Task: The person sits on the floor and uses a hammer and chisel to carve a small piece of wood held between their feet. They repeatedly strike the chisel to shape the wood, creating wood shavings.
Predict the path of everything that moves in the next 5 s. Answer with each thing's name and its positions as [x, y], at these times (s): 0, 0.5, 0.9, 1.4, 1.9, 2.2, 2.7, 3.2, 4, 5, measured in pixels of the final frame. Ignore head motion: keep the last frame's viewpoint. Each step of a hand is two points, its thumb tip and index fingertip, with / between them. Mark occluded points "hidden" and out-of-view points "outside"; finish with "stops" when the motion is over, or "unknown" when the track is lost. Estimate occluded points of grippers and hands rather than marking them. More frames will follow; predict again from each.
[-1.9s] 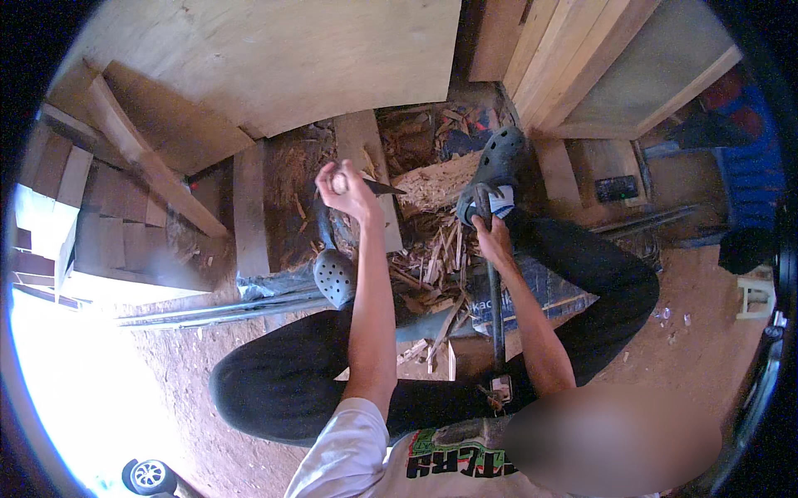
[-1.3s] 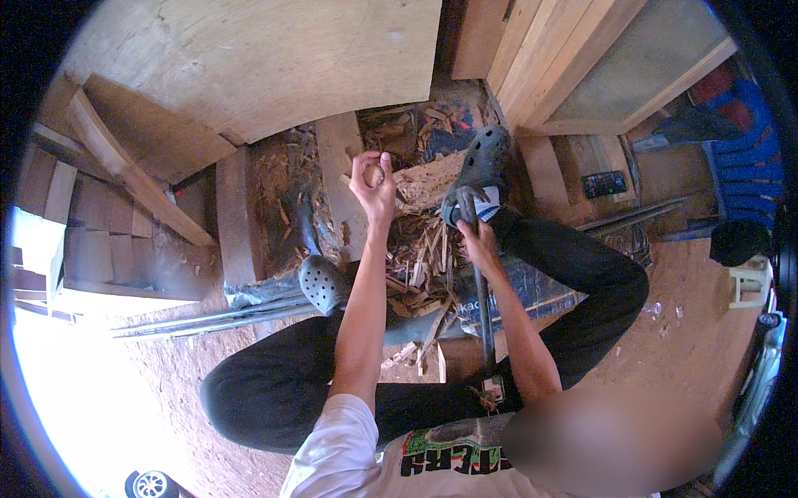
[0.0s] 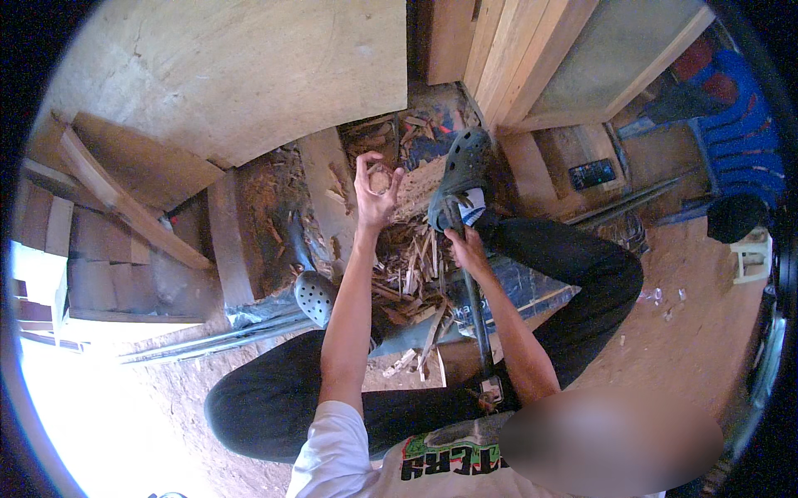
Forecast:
metal claw hammer: [465, 264] [463, 264] [465, 262] [466, 263] [466, 261] [475, 238] [458, 227] [452, 216] [486, 220] [520, 246]
wooden-handled chisel: [380, 184] [347, 208] [353, 198] [364, 191] [379, 185] [383, 182] [395, 183] [396, 180] [392, 179] [430, 200]
left hand: [401, 169]/[382, 158] [308, 182]/[310, 190] [350, 169]/[349, 185] [374, 166]/[368, 182] [400, 176]/[392, 184] [407, 177]/[396, 186] [420, 178]/[410, 181] [420, 184]/[410, 184] [410, 173]/[396, 170] [461, 192]/[455, 176]
right hand: [444, 230]/[449, 231] [441, 234]/[446, 235] [442, 232]/[444, 233] [443, 232]/[445, 235] [445, 228]/[450, 232] [453, 205]/[461, 216] [420, 196]/[432, 191] [415, 181]/[428, 182] [455, 182]/[463, 197] [528, 205]/[520, 224]

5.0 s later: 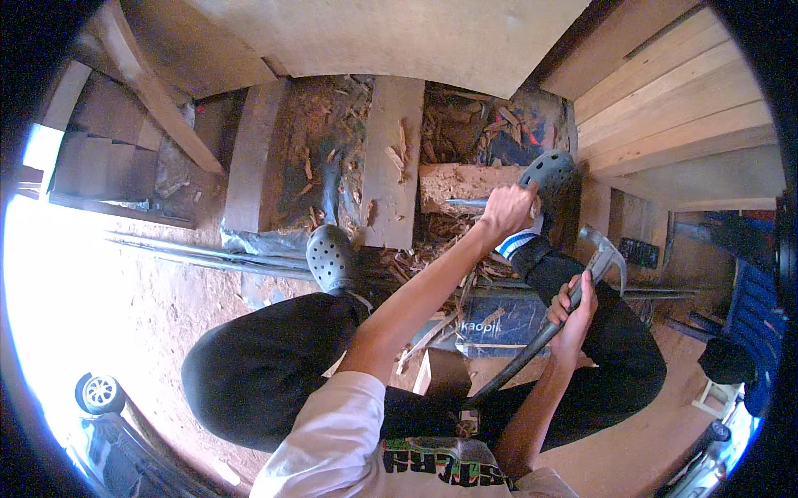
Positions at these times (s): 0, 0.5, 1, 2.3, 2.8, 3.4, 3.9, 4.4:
metal claw hammer: [565, 305] [558, 311] [551, 312] [544, 310] [539, 308] [539, 305] [557, 272] [504, 251]
wooden-handled chisel: [489, 204] [469, 203] [461, 259] [411, 176] [401, 173] [426, 183] [433, 175] [447, 184]
left hand: [523, 212]/[525, 193] [503, 222]/[510, 199] [482, 280]/[487, 263] [443, 165]/[428, 171] [429, 161]/[417, 171] [454, 187]/[444, 186] [459, 181]/[447, 186] [469, 191]/[469, 185]
right hand: [592, 271]/[575, 284] [586, 270]/[570, 283] [582, 270]/[565, 284] [570, 267]/[558, 281] [563, 265]/[552, 279] [561, 265]/[550, 278] [551, 248]/[546, 253] [470, 223]/[483, 221]

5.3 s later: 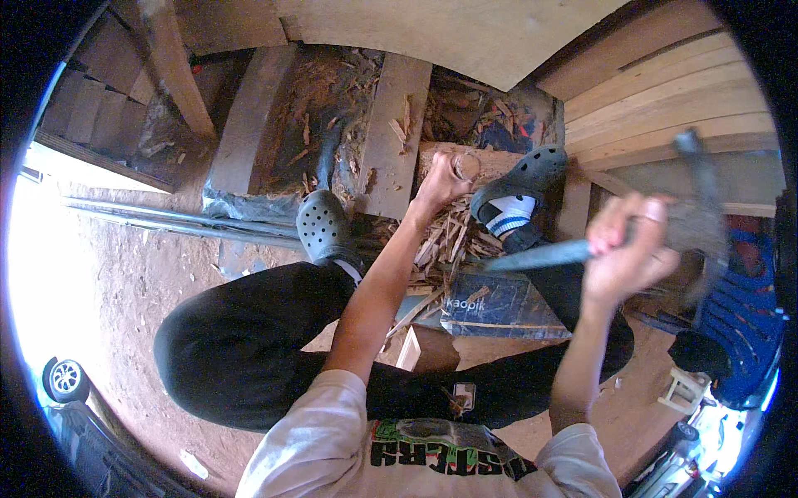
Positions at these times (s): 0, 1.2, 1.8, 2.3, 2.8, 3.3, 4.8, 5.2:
metal claw hammer: [617, 243] [606, 231] [593, 227] [609, 200] [549, 232] [523, 210] [534, 244] [535, 239]
wooden-handled chisel: [463, 168] [462, 165] [462, 165] [454, 157] [449, 156] [454, 157] [460, 165] [462, 161]
right hand: [639, 200]/[615, 214] [643, 182]/[612, 200] [630, 181]/[597, 193] [595, 158]/[587, 178] [538, 184]/[548, 189] [504, 187]/[515, 185] [505, 223]/[515, 226] [507, 215]/[513, 219]

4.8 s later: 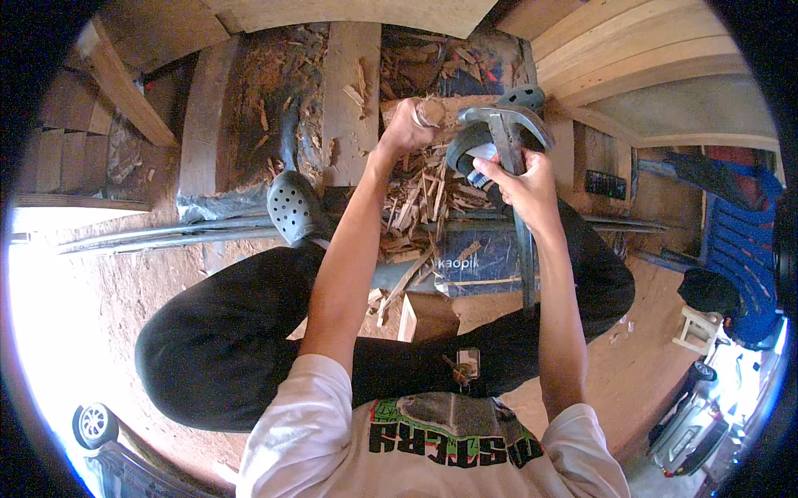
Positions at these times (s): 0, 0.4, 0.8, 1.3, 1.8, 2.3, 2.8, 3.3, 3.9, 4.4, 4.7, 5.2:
metal claw hammer: [515, 184] [516, 179] [520, 179] [522, 177] [524, 178] [530, 180] [529, 181] [532, 182] [539, 194] [555, 215] stops
left hand: [440, 124]/[443, 116] [444, 121]/[443, 111] [441, 124]/[444, 112] [440, 118]/[434, 115] [453, 110]/[437, 95] [447, 113]/[434, 92] [446, 112]/[433, 91] [444, 113]/[435, 92] [445, 111]/[435, 93] [440, 114]/[431, 97] [440, 113]/[431, 96] [446, 112]/[429, 84]
right hand: [479, 165]/[492, 168] [480, 156]/[488, 161] [484, 157]/[493, 163] [487, 155]/[497, 156] [491, 150]/[497, 155] [498, 155]/[506, 160] [495, 156]/[501, 163] [493, 163]/[510, 166] [625, 231]/[503, 159] [645, 267]/[512, 165] [625, 242]/[504, 177] [612, 220]/[511, 170]

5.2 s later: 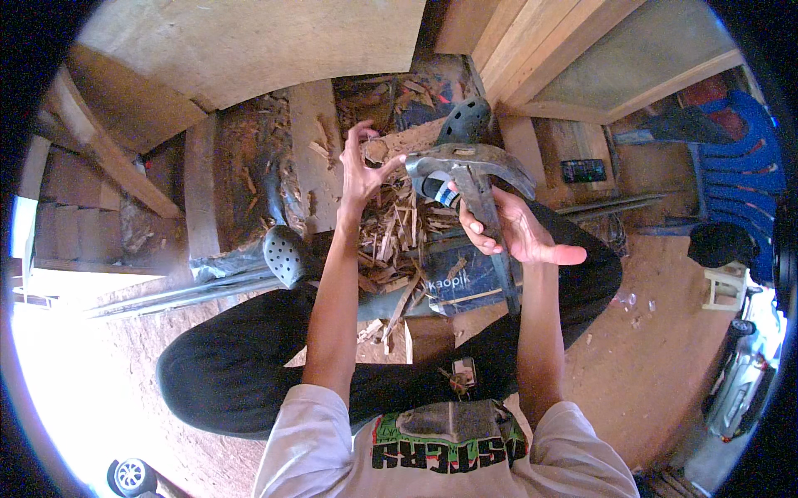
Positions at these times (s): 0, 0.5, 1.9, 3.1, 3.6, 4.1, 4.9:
metal claw hammer: [486, 218] [454, 199] [462, 222] [455, 198] [452, 201] [461, 201] [453, 209]
left hand: [395, 149]/[375, 128] [521, 243]/[518, 216] [539, 286]/[532, 262] [508, 233]/[498, 222] [509, 236]/[501, 217] [516, 251]/[506, 237] [494, 255]/[499, 243]
right hand: [539, 203]/[446, 187] [468, 182]/[440, 168] [464, 214]/[436, 212] [455, 183]/[444, 183] [454, 191]/[436, 182] [462, 195]/[441, 176] [458, 205]/[435, 183]

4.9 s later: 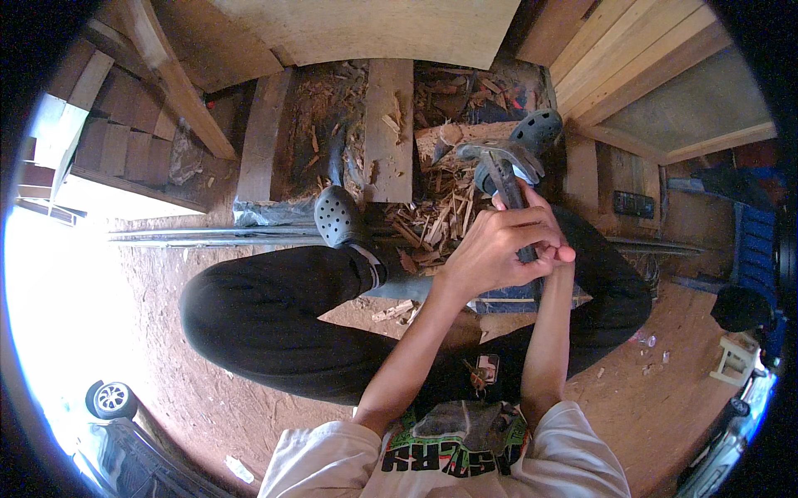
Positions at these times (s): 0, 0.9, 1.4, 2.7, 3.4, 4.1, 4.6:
metal claw hammer: [514, 205] [506, 208] [509, 208] [516, 206] [517, 201] [541, 202] [525, 188]
left hand: [546, 255]/[554, 244] [542, 260]/[540, 243] [544, 258]/[544, 244] [543, 251]/[551, 237] [541, 225]/[540, 210] [455, 136]/[430, 103] [474, 147]/[469, 141]
right hand: [520, 202]/[501, 178] [545, 250]/[511, 184] [555, 257]/[507, 185] [562, 247]/[505, 182] [542, 207]/[501, 183] [525, 190]/[528, 194] [495, 172]/[500, 170]

